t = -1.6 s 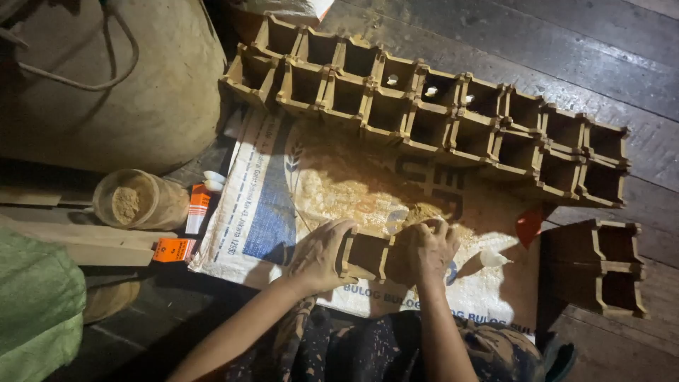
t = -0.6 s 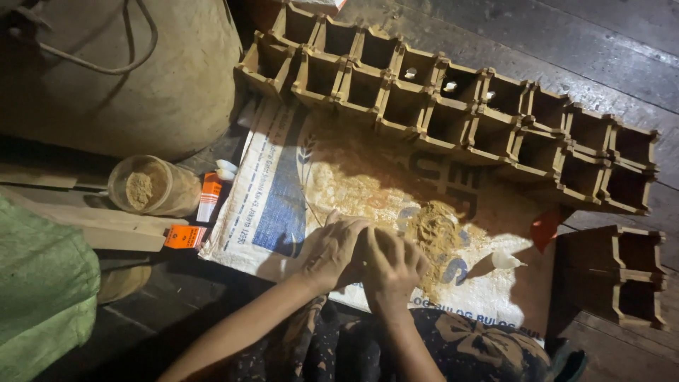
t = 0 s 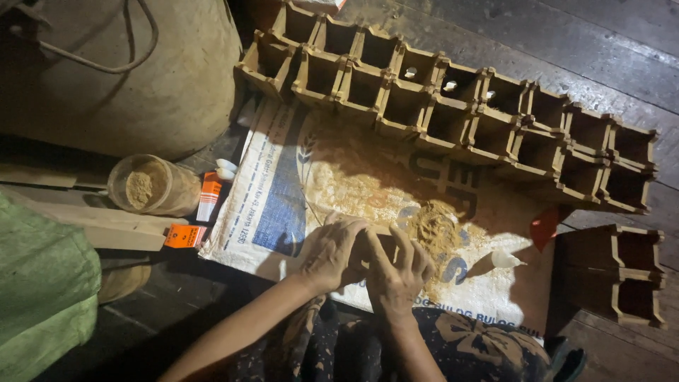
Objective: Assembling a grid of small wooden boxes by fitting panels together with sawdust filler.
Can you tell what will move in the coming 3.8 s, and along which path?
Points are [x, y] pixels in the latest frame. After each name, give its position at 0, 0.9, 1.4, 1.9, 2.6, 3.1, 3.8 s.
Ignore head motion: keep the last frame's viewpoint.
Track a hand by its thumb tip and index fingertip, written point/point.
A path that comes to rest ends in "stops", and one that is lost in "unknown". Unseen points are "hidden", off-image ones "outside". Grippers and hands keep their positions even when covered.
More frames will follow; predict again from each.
small wooden box: [369, 253] [378, 252] [375, 255] [373, 255] [367, 226] [361, 221] [362, 222]
left hand: [342, 256]/[364, 224] [364, 268]/[368, 221] [356, 265]/[367, 226] [360, 266]/[368, 229] [361, 252]/[350, 195] stops
right hand: [380, 247]/[372, 230] [415, 250]/[419, 250] [383, 241]/[383, 237] [369, 234]/[377, 221] [424, 250]/[427, 250] [401, 250]/[402, 247] [382, 239]/[389, 230]

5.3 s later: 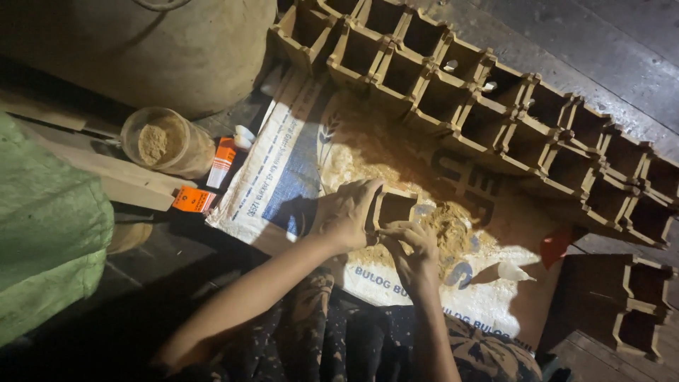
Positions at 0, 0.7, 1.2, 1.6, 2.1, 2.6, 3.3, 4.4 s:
right hand: [382, 238]/[382, 235] [382, 218]/[385, 214] [376, 222]/[381, 214] [438, 245]/[441, 244] [408, 243]/[411, 236] [410, 230]/[414, 225] [420, 206]/[423, 204] [448, 220]/[446, 216]

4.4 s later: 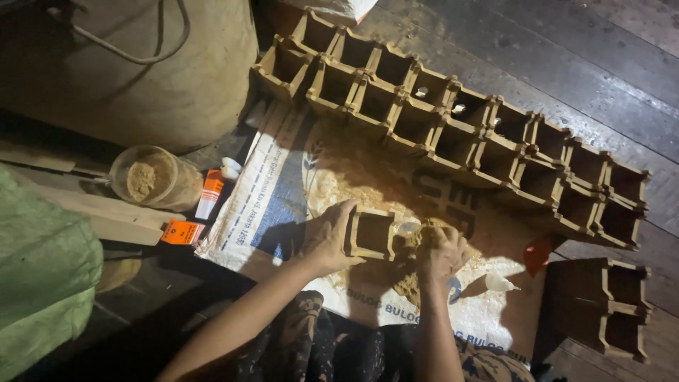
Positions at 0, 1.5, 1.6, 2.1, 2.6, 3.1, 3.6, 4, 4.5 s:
small wooden box: [370, 233] [365, 232] [366, 234] [367, 260] stops
small white glue bottle: [499, 283] [497, 283] [497, 286] [469, 260] [424, 271] [414, 266] [412, 264] stops
left hand: [356, 266]/[356, 208] [357, 265]/[352, 204] [355, 263]/[354, 203] [360, 285]/[357, 227] stops
right hand: [433, 236]/[430, 232] [467, 285]/[496, 295] [470, 283]/[504, 297] [459, 269]/[464, 266] [416, 275]/[430, 264] [413, 270]/[421, 260] [414, 268]/[422, 259] [412, 268]/[419, 259] [411, 267]/[416, 260]

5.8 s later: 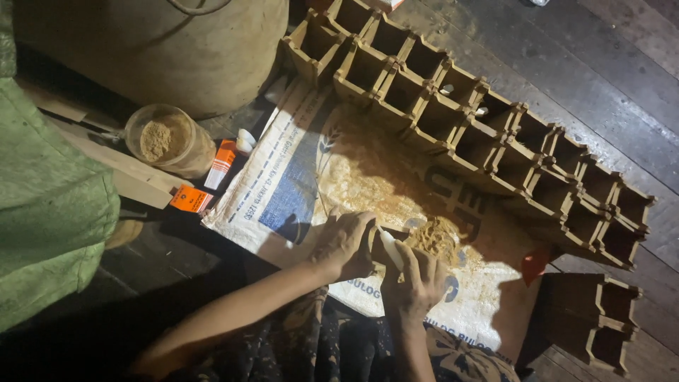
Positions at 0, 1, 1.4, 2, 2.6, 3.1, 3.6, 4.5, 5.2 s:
small wooden box: [382, 247] [383, 247] [383, 247] [382, 247] [379, 246] [379, 246] [378, 246] [337, 181] [293, 83]
small white glue bottle: [392, 249] [396, 288] [388, 290] [393, 293] [424, 302] [418, 301] [420, 301] [438, 289] [447, 291]
left hand: [328, 252]/[374, 217] [345, 262]/[371, 212] [340, 258]/[372, 212] [346, 266]/[371, 213] [366, 273]/[368, 213] [366, 274]/[367, 212] [364, 274]/[366, 211] [351, 203]/[313, 166] [314, 106]/[256, 87]
right hand: [401, 255]/[401, 243] [393, 292]/[409, 284] [386, 286]/[395, 281] [392, 292]/[402, 285] [419, 297]/[430, 294] [420, 299]/[429, 293] [420, 302]/[433, 293] [434, 294]/[444, 288] [441, 295]/[449, 292]

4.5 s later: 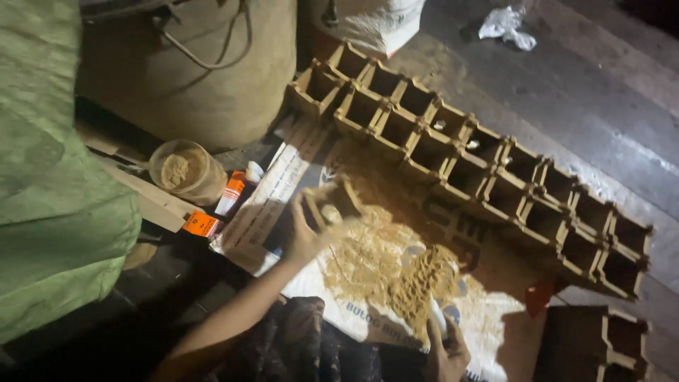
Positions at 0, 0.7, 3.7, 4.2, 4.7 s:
small wooden box: [333, 206] [298, 120] [294, 153] [285, 133] [307, 169]
small white glue bottle: [437, 316] [448, 320] hidden hidden [483, 300]
left hand: [346, 226]/[312, 191] [316, 140]/[265, 124] [273, 140]/[265, 161] [293, 138]/[248, 135] [300, 173]/[290, 178]

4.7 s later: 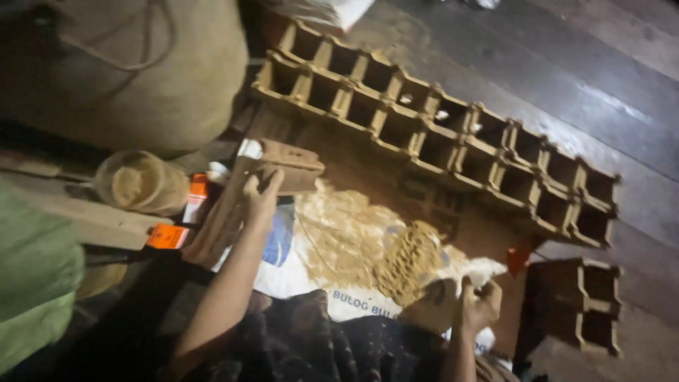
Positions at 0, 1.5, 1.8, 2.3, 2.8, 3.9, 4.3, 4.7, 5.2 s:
small wooden box: [286, 169] [341, 219] [362, 246] stops
small white glue bottle: [480, 277] [494, 289] stops
left hand: [280, 174]/[271, 181] [335, 231]/[327, 228] [355, 281]/[345, 249] [353, 279]/[348, 240] [358, 279]/[352, 238] [365, 275]/[348, 234] [362, 276]/[353, 237] stops
right hand: [468, 282]/[479, 284] [411, 268]/[436, 246] [419, 270]/[419, 267] [381, 274]/[388, 266] [381, 271]/[392, 263] [368, 282]/[375, 265] [372, 281]/[380, 264] [417, 281]/[416, 282] [376, 274]/[368, 264]

